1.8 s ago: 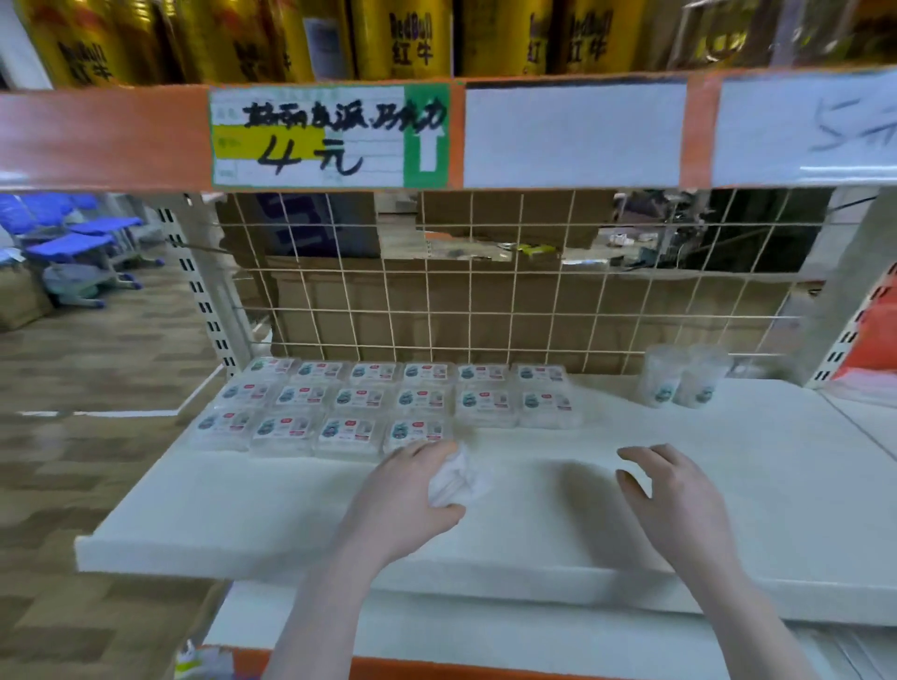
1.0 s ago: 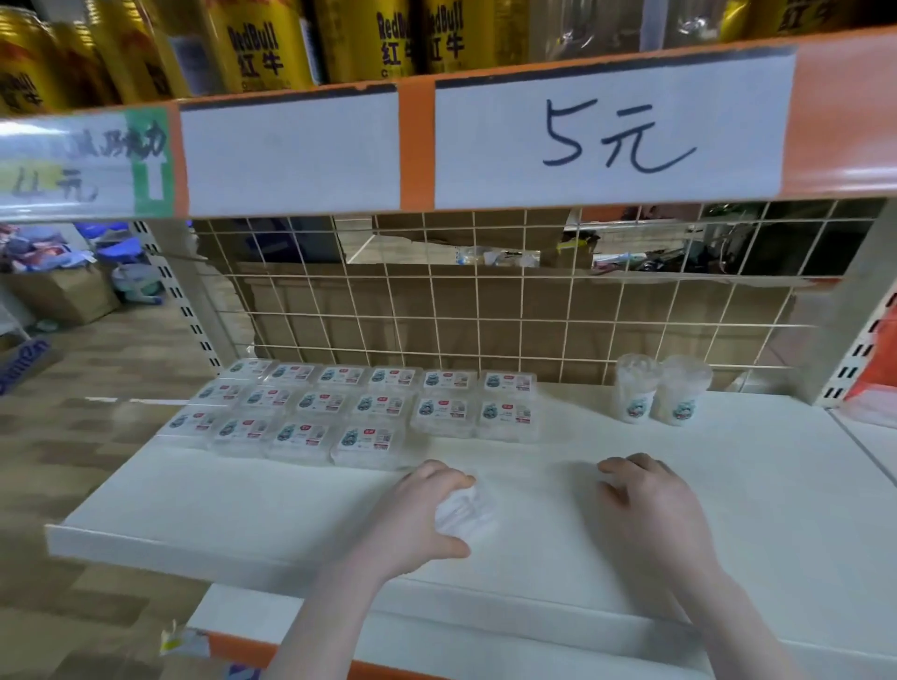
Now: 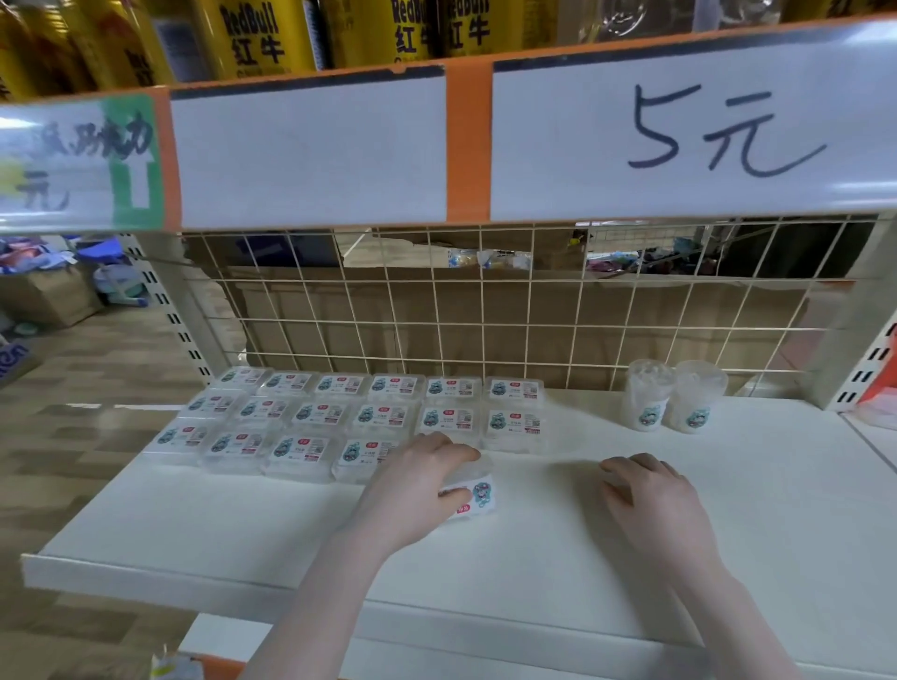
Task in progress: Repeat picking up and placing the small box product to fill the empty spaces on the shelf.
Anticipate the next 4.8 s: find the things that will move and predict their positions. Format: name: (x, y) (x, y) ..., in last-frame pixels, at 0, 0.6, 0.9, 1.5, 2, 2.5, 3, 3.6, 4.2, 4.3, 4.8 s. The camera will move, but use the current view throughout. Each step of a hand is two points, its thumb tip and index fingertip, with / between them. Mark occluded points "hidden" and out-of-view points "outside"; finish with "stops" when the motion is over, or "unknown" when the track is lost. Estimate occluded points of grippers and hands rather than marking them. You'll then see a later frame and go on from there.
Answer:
small clear floss-pick box: (467, 496) (467, 501) (454, 489) (422, 511) (430, 521) (448, 488) (445, 462) (442, 461) stops
left hand: (469, 479)/(481, 442) (487, 474)/(508, 442) (462, 455)/(457, 428) (402, 480)/(402, 445) (437, 536)/(428, 491) (466, 514)/(463, 493) (466, 507)/(457, 476) (465, 502)/(456, 470) (512, 532)/(492, 480) (538, 555)/(520, 499) (875, 636)/(825, 549)
right hand: (614, 497)/(607, 479) (615, 496)/(607, 481) (613, 491)/(606, 474) (601, 486)/(596, 469) (604, 494)/(597, 476) (604, 501)/(596, 483) (605, 501)/(598, 483) (607, 505)/(604, 487) (755, 609)/(765, 580) (802, 660)/(818, 632) outside

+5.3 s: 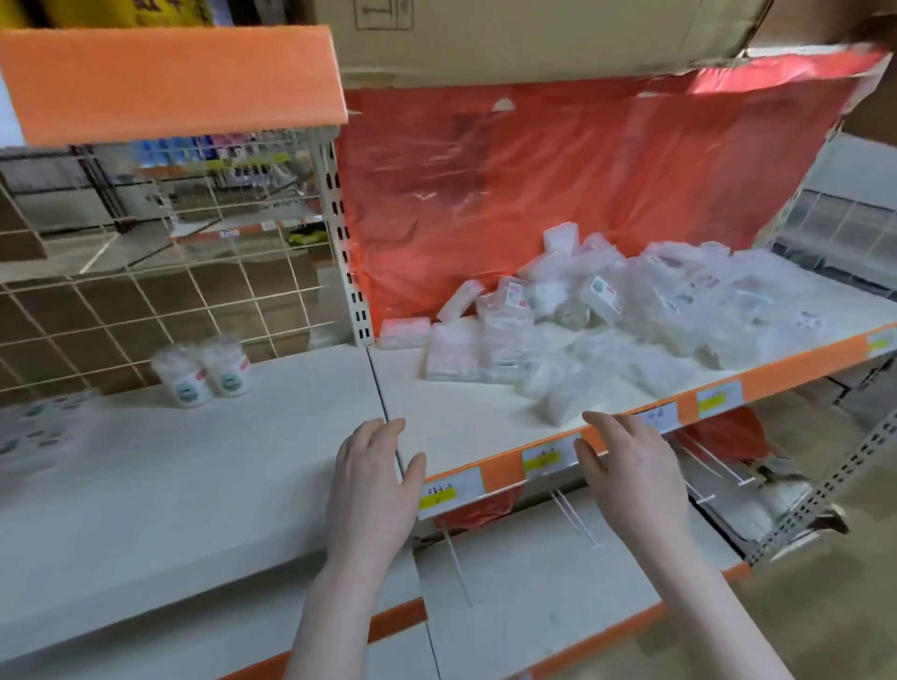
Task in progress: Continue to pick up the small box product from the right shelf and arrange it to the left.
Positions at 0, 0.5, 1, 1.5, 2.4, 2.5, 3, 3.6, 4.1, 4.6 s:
small clear floss-pick box: (572, 397) (572, 397) (596, 382) (594, 377) (642, 366) (647, 366) (655, 364) (645, 368) (523, 397) (199, 511)
small clear floss-pick box: (542, 374) (542, 374) (542, 374) (542, 374) (551, 372) (554, 371) (551, 384) (540, 377) (384, 460) outside
left hand: (414, 444)/(399, 408) (438, 394)/(426, 368) (468, 394)/(451, 372) (486, 386)/(469, 364) (584, 372)/(530, 363) (586, 373)/(533, 367) (561, 393)/(530, 373) (548, 385)/(523, 344) (404, 471)/(361, 424) outside
right hand: (582, 450)/(590, 421) (546, 396)/(600, 364) (601, 386)/(602, 346) (601, 392)/(612, 355) (647, 392)/(662, 347) (652, 395)/(665, 349) (666, 398)/(678, 351) (672, 402)/(666, 357) (548, 438)/(539, 390) (202, 559)/(207, 476)

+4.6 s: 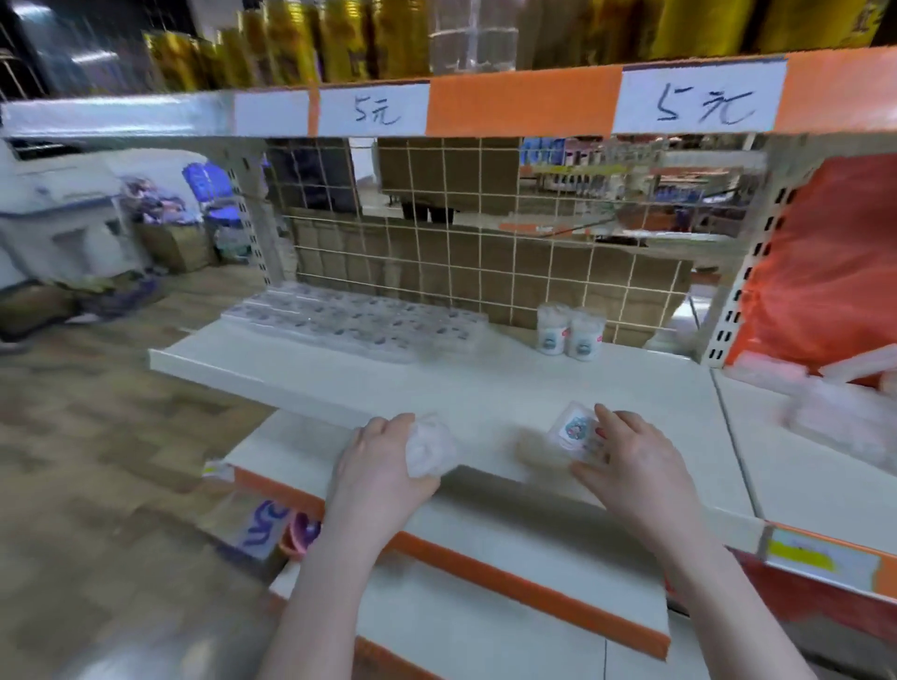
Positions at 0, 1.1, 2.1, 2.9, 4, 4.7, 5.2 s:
small clear floss-pick box: (580, 432) (448, 359) stops
small clear floss-pick box: (430, 446) (345, 346) (330, 339) (239, 342) (205, 336) stops
left hand: (439, 460)/(417, 397) (346, 354)/(337, 318) (330, 348)/(324, 314) (239, 350)/(239, 318) (198, 339)/(216, 318) (200, 320)/(216, 307) (212, 324)/(228, 313)
right hand: (578, 467)/(595, 409) (432, 354)/(438, 323) (398, 344)/(429, 327) (337, 341)/(345, 326) (298, 338)/(300, 321) stops

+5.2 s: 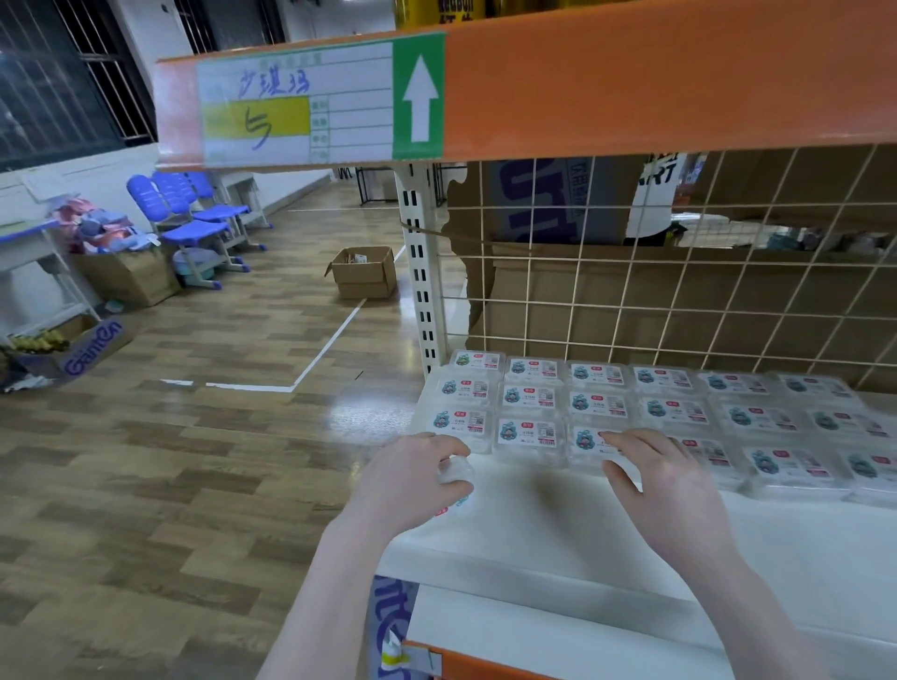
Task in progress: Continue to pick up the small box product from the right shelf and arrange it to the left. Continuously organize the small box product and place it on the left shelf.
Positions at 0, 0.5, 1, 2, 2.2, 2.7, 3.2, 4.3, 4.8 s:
small clear floss-pick box: (450, 485) (432, 477) (432, 508) (445, 471) (449, 462) (452, 465) (457, 466) hidden hidden
left hand: (469, 475)/(472, 444) (413, 446)/(405, 436) (407, 485)/(389, 475) (483, 474)/(416, 441) (486, 465)/(418, 433) (488, 470)/(422, 432) (498, 487)/(447, 446) outside outside
right hand: (613, 473)/(610, 443) (616, 476)/(613, 444) (607, 477)/(606, 445) (616, 481)/(610, 452) (628, 480)/(622, 453) (624, 483)/(618, 454) (700, 533)/(698, 503) outside outside

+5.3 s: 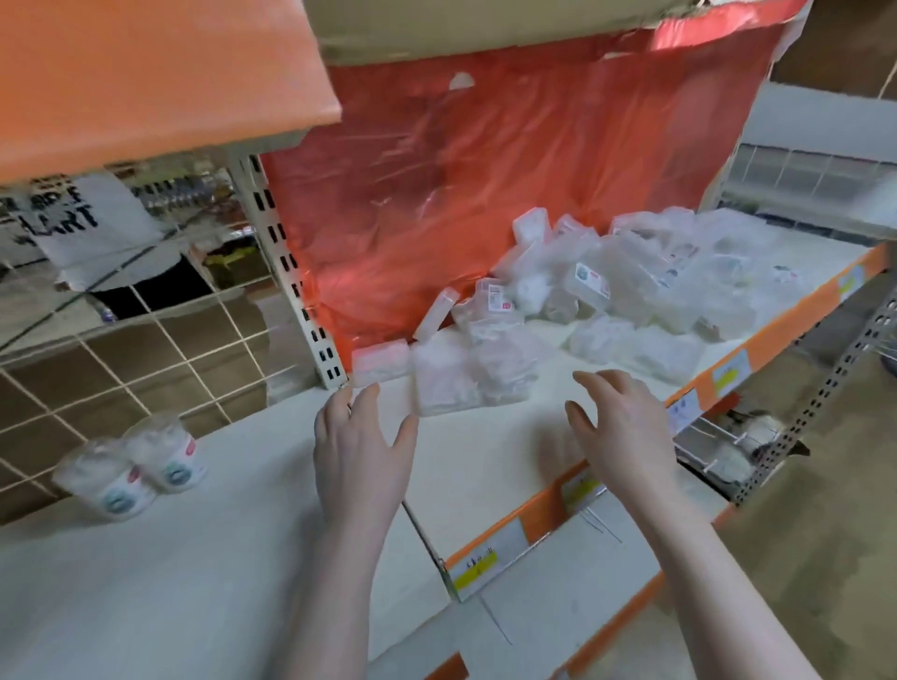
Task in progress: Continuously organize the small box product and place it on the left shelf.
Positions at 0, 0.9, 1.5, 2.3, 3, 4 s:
small clear floss-pick box: (510, 358) (516, 356) (521, 361) (579, 339) (564, 347) (581, 354)
small clear floss-pick box: (448, 387) (448, 387) (448, 387) (458, 391) (461, 411) (465, 427)
left hand: (404, 413)/(369, 383) (437, 419)/(389, 411) (438, 415)/(394, 395) (477, 403)/(453, 360) (486, 424)/(454, 379) (483, 426)/(464, 422)
right hand: (575, 408)/(582, 381) (547, 382)/(514, 345) (548, 389)/(520, 353) (594, 358)/(577, 332) (579, 373)/(564, 340) (587, 376)/(578, 342)

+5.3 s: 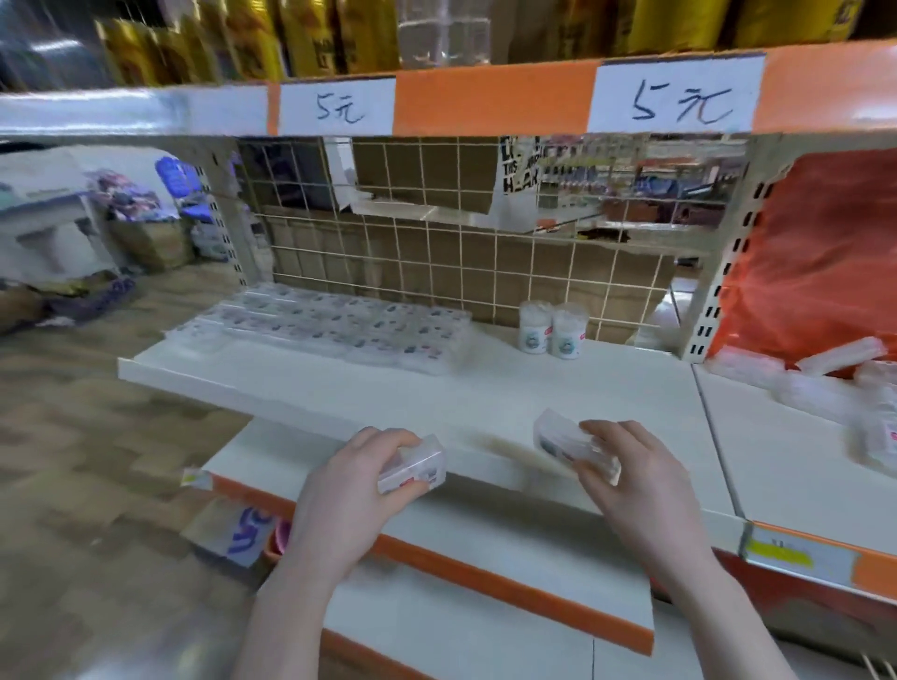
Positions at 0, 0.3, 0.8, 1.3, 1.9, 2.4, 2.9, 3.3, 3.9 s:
small clear floss-pick box: (572, 443) (468, 408) (344, 327) (248, 325) (191, 325) (186, 326) (197, 332) stops
small clear floss-pick box: (413, 467) (334, 447) (256, 377) (170, 361) (129, 346) (127, 344) (129, 341) (132, 340) (184, 336)
left hand: (428, 478)/(422, 441) (354, 458)/(344, 426) (264, 393)/(261, 371) (176, 387)/(170, 357) (134, 367)/(132, 345) (128, 363)/(131, 343) (132, 362)/(135, 339) (140, 349)/(152, 332) (192, 342)/(209, 322)
right hand: (585, 468)/(581, 431) (490, 436)/(486, 402) (375, 358)/(369, 333) (290, 368)/(287, 340) (233, 335)/(246, 320) (227, 341)/(237, 318) (234, 375)/(240, 344) (233, 375)/(240, 345) (293, 367)/(299, 347)

